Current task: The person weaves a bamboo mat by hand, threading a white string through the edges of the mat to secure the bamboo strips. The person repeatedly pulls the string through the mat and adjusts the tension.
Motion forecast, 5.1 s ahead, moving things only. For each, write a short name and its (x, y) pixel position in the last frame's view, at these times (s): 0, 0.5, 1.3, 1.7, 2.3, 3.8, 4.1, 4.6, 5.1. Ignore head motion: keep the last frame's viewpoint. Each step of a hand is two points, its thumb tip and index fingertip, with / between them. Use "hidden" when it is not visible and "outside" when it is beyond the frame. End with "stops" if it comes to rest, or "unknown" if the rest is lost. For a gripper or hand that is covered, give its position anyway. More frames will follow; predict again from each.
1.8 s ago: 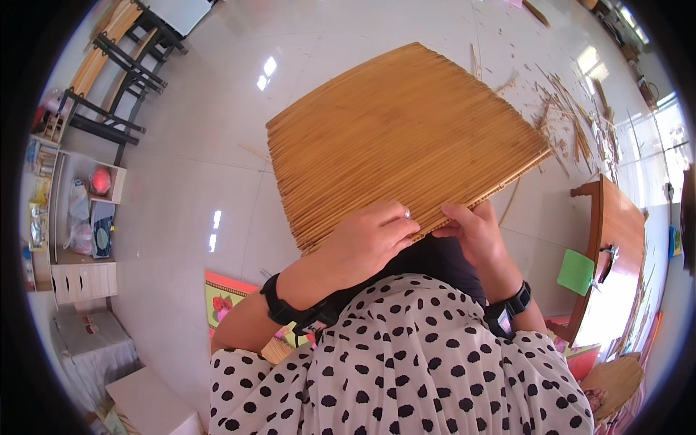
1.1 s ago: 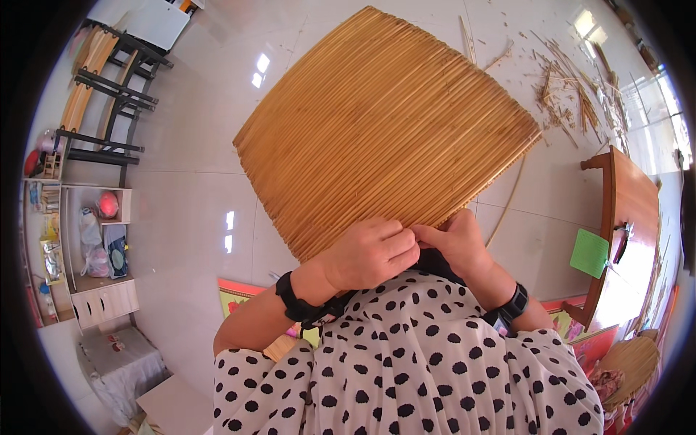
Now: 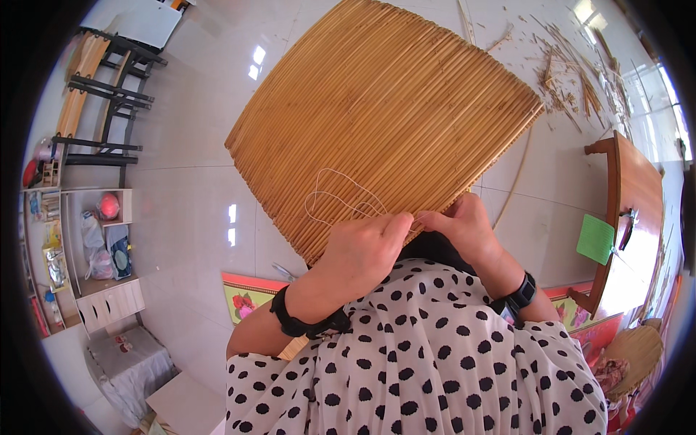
bamboo mat: (381, 125) (385, 123) (386, 123) (388, 123) (402, 94) (331, 122) (348, 121) (355, 117) (356, 118)
needle with white string: (346, 198) (354, 187) (356, 183) (408, 203) (351, 181) (347, 194) (372, 191) (380, 188) (386, 188)
left hand: (400, 233)/(403, 223) (406, 219)/(401, 201) (425, 201)/(423, 203) (388, 186)/(393, 185) (254, 205)/(257, 188) (330, 211)/(330, 183) (351, 221)/(351, 196) (357, 213)/(360, 194) (360, 216)/(365, 194)
right hand: (419, 217)/(415, 202) (424, 215)/(420, 200) (421, 215)/(417, 199) (421, 216)/(417, 201) (457, 185)/(449, 168) (374, 205)/(376, 162) (400, 193)/(405, 160) (413, 188)/(416, 158) (414, 188)/(419, 160)

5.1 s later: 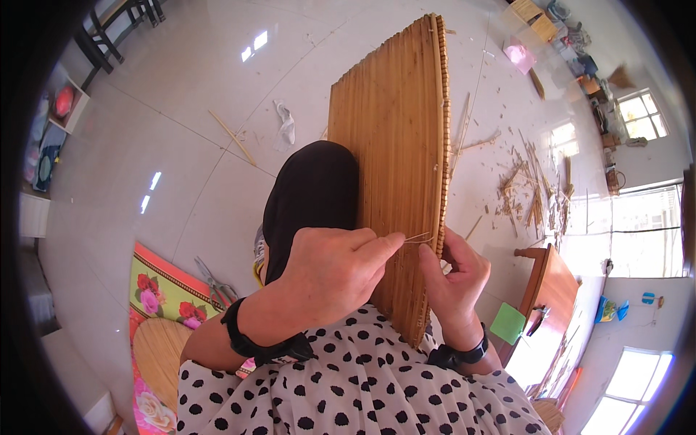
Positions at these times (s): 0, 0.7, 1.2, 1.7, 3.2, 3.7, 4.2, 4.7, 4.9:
bamboo mat: (397, 165) (388, 163) (362, 134) (363, 130) (370, 132) (361, 143) (417, 143) (352, 193) (336, 191)
needle with white string: (416, 239) (394, 238) (327, 235) (327, 237) (348, 237) hidden hidden hidden hidden
left hand: (377, 254)/(398, 237) (361, 238)/(383, 231) (299, 234)/(325, 225) (302, 234)/(326, 225) (341, 227)/(339, 221) (375, 260)/(350, 238) (359, 223)/(340, 215) (294, 172)/(307, 153) (288, 86)/(324, 32)
right hand: (421, 245)/(433, 224) (398, 252)/(412, 219) (349, 267)/(367, 224) (346, 269)/(366, 223) (356, 267)/(371, 225) (368, 274)/(360, 247) (444, 212)/(468, 178) (375, 180)/(389, 175) (377, 134)/(387, 123)

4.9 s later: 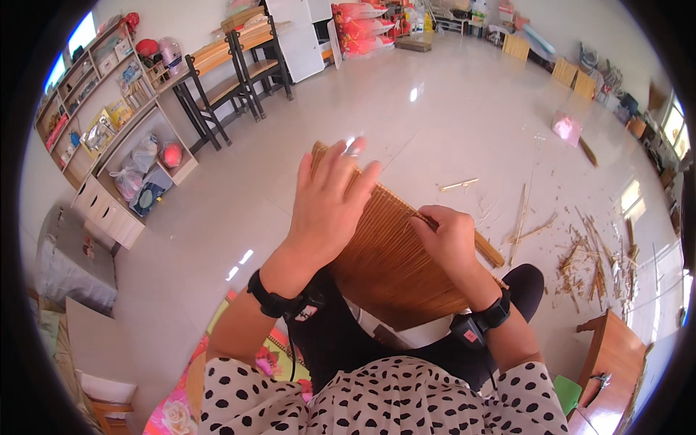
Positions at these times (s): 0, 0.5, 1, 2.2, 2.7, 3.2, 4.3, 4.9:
bamboo mat: (391, 256) (399, 191) (412, 213) (450, 220) (448, 221) stops
needle with white string: hidden hidden hidden (486, 263) (468, 270) stops
left hand: (361, 193)/(372, 169) (459, 227)/(459, 215) (473, 268)/(476, 262) (483, 270)/(483, 259) (458, 272)/(457, 281) (461, 279)/(459, 283) (455, 279)/(462, 271) (443, 278)/(450, 273)
right hand: (415, 220)/(422, 213) (467, 222)/(471, 221) (479, 263)/(483, 261) (501, 263)/(503, 263) (485, 272)/(491, 270) (474, 273)/(481, 274) (479, 276)/(488, 275) (471, 279)/(482, 273)

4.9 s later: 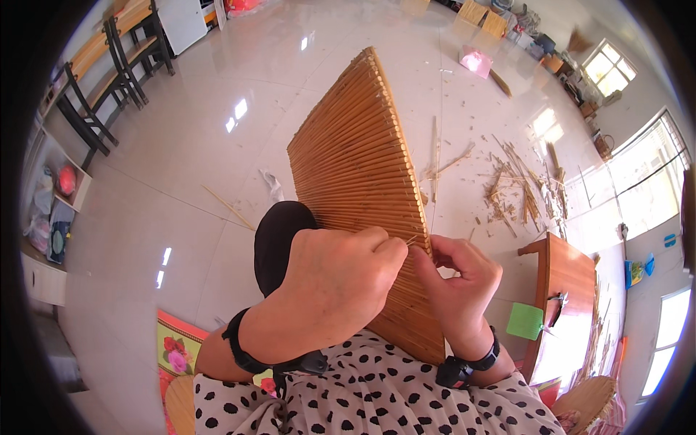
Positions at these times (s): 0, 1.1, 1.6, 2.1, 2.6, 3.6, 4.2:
bamboo mat: (364, 185) (334, 179) (338, 188) (320, 195) (321, 192) (331, 189) (328, 180)
needle with white string: (413, 241) (333, 258) (335, 265) (331, 272) (328, 280) (343, 261) (336, 263)
left hand: (380, 258)/(388, 251) (312, 261)/(324, 253) (322, 262)/(331, 254) (309, 271)/(313, 265) (314, 281)/(330, 261) (326, 262)/(349, 244) (322, 262)/(335, 252)
right hand: (414, 249)/(426, 240) (359, 270)/(375, 252) (356, 279)/(370, 259) (341, 291)/(350, 269) (351, 281)/(367, 261) (364, 268)/(377, 252) (355, 275)/(369, 257)

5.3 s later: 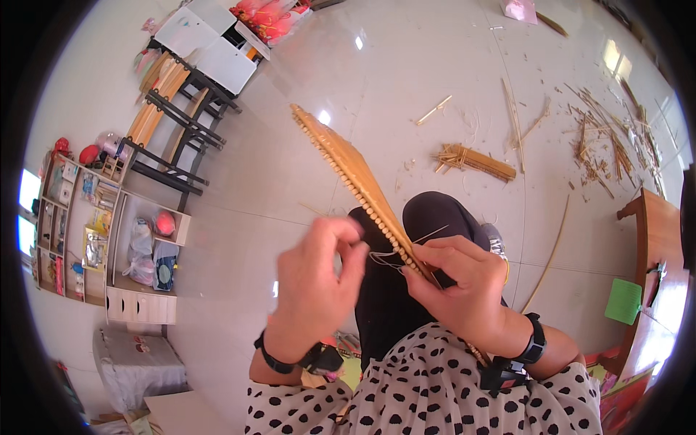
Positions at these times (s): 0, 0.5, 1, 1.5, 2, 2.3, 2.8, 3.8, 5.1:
bamboo mat: (364, 196) (340, 226) (349, 180) (444, 163) (460, 160) (476, 164) (469, 152) (447, 153) (443, 149)
needle with white string: (386, 258) (352, 271) hidden hidden hidden hidden (480, 306) (476, 272) (446, 279)
left hand: (360, 245)/(355, 234) (302, 206)/(303, 217) (299, 227)/(300, 224) (420, 260)/(413, 235) (468, 276)/(467, 264) (486, 283)/(491, 272) (469, 324)/(463, 320) (472, 278)/(469, 269) (433, 290)/(437, 284)
right hand: (409, 270)/(417, 254) (399, 293)/(397, 276) (386, 237)/(386, 240) (447, 210)/(447, 203) (483, 240)/(478, 235) (495, 247)/(489, 243) (495, 241)/(487, 226) (474, 233)/(469, 228) (454, 253)/(466, 248)

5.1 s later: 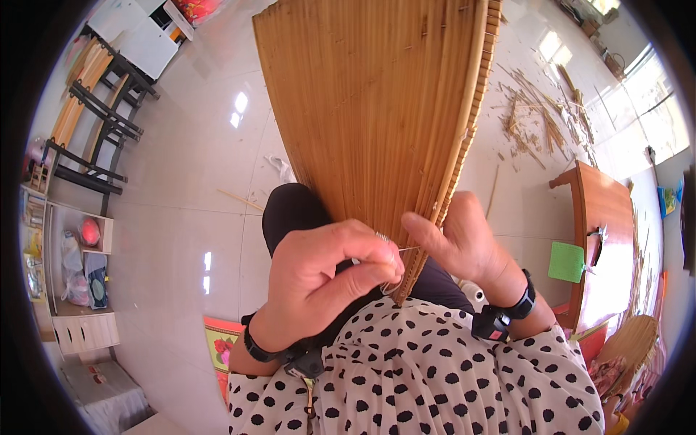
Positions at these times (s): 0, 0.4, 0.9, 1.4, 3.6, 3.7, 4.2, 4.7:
bamboo mat: (381, 114) (324, 117) (346, 141) (345, 176) (341, 174) (339, 177) (301, 163) (296, 169)
needle with white string: (400, 256) (360, 244) (345, 254) (378, 224) (376, 229) (370, 230) (316, 253) (303, 262)
left hand: (386, 269)/(390, 262) (348, 247)/(356, 240) (288, 255)/(291, 226) (361, 234)/(363, 221) (348, 246)/(355, 233) (344, 243)/(351, 231) (297, 251)/(305, 239) (282, 264)/(287, 251)
right hand: (398, 226)/(408, 220) (369, 262)/(367, 223) (405, 223)/(411, 200) (401, 232)/(402, 200) (394, 237)/(396, 206) (388, 240)/(390, 208) (344, 259)/(347, 219) (327, 275)/(326, 229)

